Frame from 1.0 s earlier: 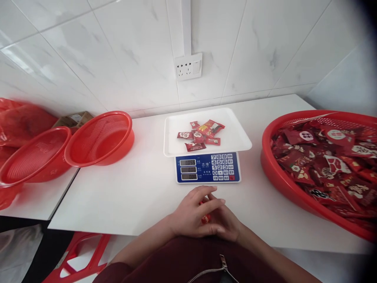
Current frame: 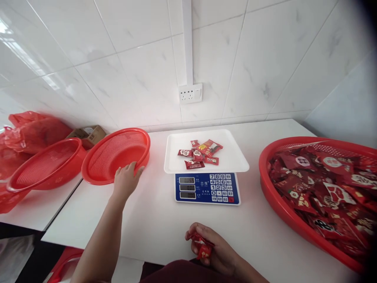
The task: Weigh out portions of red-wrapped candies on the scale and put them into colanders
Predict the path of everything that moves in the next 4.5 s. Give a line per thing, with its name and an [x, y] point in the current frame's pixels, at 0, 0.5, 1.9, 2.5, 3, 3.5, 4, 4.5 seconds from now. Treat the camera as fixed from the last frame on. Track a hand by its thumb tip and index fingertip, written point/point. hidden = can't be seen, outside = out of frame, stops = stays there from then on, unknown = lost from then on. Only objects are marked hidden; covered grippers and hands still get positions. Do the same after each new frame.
handful of bright red candies: [201, 246] [202, 244] [202, 244] [201, 246] [201, 248] [201, 247] [200, 246] [199, 156]
dark red candy with white print: [184, 153] [188, 156] [113, 167] stops
small dark red candy: hidden hidden [197, 152] [150, 138] [121, 156] stops
bunch of red and yellow candies: [210, 150] [210, 150] [210, 150] [210, 150] [213, 151] [173, 131] [137, 161] [134, 160]
left hand: [142, 167]/[137, 163] [198, 167]/[192, 145] [201, 162]/[201, 146] [152, 142]/[153, 139] [216, 168]/[220, 153] [171, 142]/[176, 133] [140, 173]/[143, 163] [165, 167]/[166, 153]
right hand: [194, 225]/[190, 235] [195, 225]/[189, 235] [195, 227]/[190, 235] [193, 230]/[188, 239] [193, 230]/[190, 236] [192, 233]/[189, 239] [187, 230]/[185, 236] [194, 144]/[193, 144]

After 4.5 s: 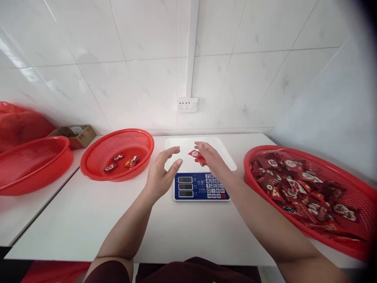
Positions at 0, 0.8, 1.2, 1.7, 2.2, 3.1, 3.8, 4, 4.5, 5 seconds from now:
handful of bright red candies: [198, 157] [190, 154] stops
maroon candy packet with white print: hidden hidden hidden hidden hidden [222, 187] [168, 148] [169, 149] [168, 150] [172, 152]
large dark red candy packet: hidden hidden hidden hidden hidden [235, 189] [198, 160] [197, 164] [197, 164] [197, 159]
red candy packet with pale lettering: hidden hidden hidden hidden hidden [245, 177] [205, 155] [206, 153] [199, 151] [200, 151]
left hand: [179, 160]/[178, 149] [132, 153]/[133, 149] [157, 148]/[158, 147] [181, 160]/[181, 160] [190, 165]/[190, 166] [215, 190]/[217, 174] [167, 150]/[167, 149] [167, 150]/[167, 149] [168, 151]/[168, 149] [173, 156]/[171, 154]
right hand: [198, 145]/[195, 145] [206, 144]/[208, 129] [267, 166]/[264, 157] [292, 197]/[289, 199] [281, 189]/[275, 181] [231, 183]/[236, 177] [198, 160]/[203, 149] [205, 155]/[204, 149] [204, 155]/[202, 148] [201, 159]/[198, 150]

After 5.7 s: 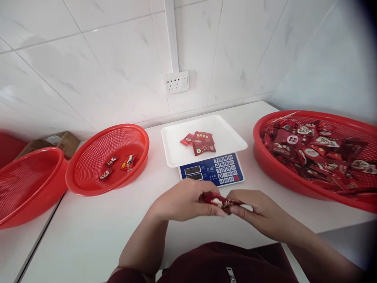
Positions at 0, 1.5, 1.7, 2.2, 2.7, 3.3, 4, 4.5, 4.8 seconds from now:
maroon candy packet with white print: [212, 200] [185, 156] [179, 152] [186, 155] stops
large dark red candy packet: [204, 146] [204, 146] [204, 146] [204, 146] [201, 146] [217, 142] [203, 150] stops
left hand: [227, 217]/[221, 206] [185, 159]/[183, 168] [178, 154]/[179, 158] [177, 154]/[176, 148] [168, 149]/[168, 144] [172, 151]/[171, 145] [175, 152]/[174, 147] [173, 148]/[171, 148] [177, 150]/[172, 150]
right hand: [226, 206]/[229, 217] [221, 193]/[218, 198] [219, 195]/[215, 198] [221, 180]/[216, 180] [204, 147]/[199, 139] [218, 143]/[213, 139] [217, 147]/[209, 147] [320, 152]/[310, 142] [299, 162]/[295, 147]

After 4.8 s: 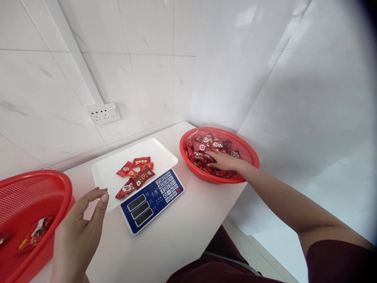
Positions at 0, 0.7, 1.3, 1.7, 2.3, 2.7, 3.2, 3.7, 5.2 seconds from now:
red candy with white label: hidden hidden [168, 188] [158, 204] [155, 211] [155, 207] [114, 188] [99, 211] [122, 182]
small red candy packet: hidden hidden [153, 185] [143, 203] [156, 226] [167, 203] [181, 224] [181, 221] [171, 233]
left hand: [106, 194]/[102, 194] [108, 198]/[104, 195] [154, 209]/[157, 203] [143, 217]/[143, 227] [121, 215]/[129, 230] [137, 216]/[141, 220] [108, 195]/[108, 200] [99, 216]/[98, 224] [175, 231]/[172, 231]
right hand: [209, 164]/[206, 155] [209, 156]/[210, 158] [166, 186]/[158, 184] [154, 203]/[151, 204] [156, 215]/[155, 218] [160, 210]/[161, 211] [180, 227]/[181, 227] [182, 226]/[182, 225] [174, 236]/[183, 246]

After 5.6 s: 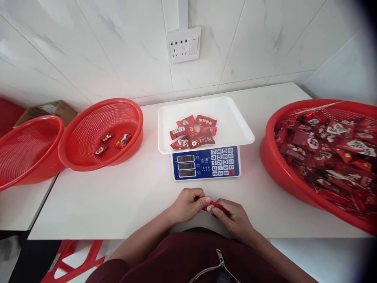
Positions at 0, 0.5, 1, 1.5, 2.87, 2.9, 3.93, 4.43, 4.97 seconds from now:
small red candy packet: [210, 205] [206, 200] [203, 201] [202, 198] [201, 194] [202, 193] hidden hidden hidden
left hand: [211, 198]/[203, 207] [205, 192]/[199, 202] [205, 196]/[195, 204] [203, 191]/[191, 202] [198, 185]/[196, 199] [199, 185]/[196, 198] [214, 199]/[205, 204] [217, 199]/[207, 205] [218, 202]/[208, 207]
right hand: [211, 206]/[218, 219] [206, 200]/[208, 212] [203, 204]/[206, 211] [199, 201]/[204, 211] [201, 195]/[199, 203] [201, 195]/[199, 203] [330, 156]/[322, 152] unknown

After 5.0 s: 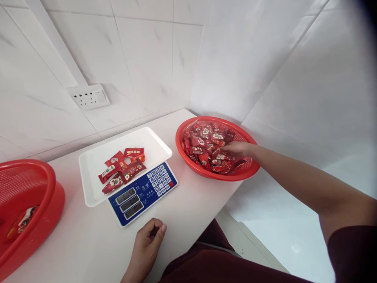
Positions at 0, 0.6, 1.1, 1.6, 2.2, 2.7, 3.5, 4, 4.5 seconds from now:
red candy with white label: [108, 172] [108, 172] [108, 172] [108, 172] [108, 172] [108, 172] [108, 172] [106, 176] [98, 175]
left hand: [165, 224]/[162, 235] [167, 227]/[164, 238] [168, 228]/[166, 238] [168, 238]/[169, 242] [164, 239]/[167, 242] [167, 238]/[170, 241] [138, 219]/[142, 213] [108, 179]/[108, 174] [100, 178]/[98, 174]
right hand: [219, 150]/[220, 152] [217, 151]/[214, 148] [210, 146]/[207, 142] [207, 140]/[204, 140] [142, 167]/[138, 159] [158, 224]/[156, 225] [157, 224]/[153, 227] [161, 229]/[155, 233] [161, 229]/[155, 234]

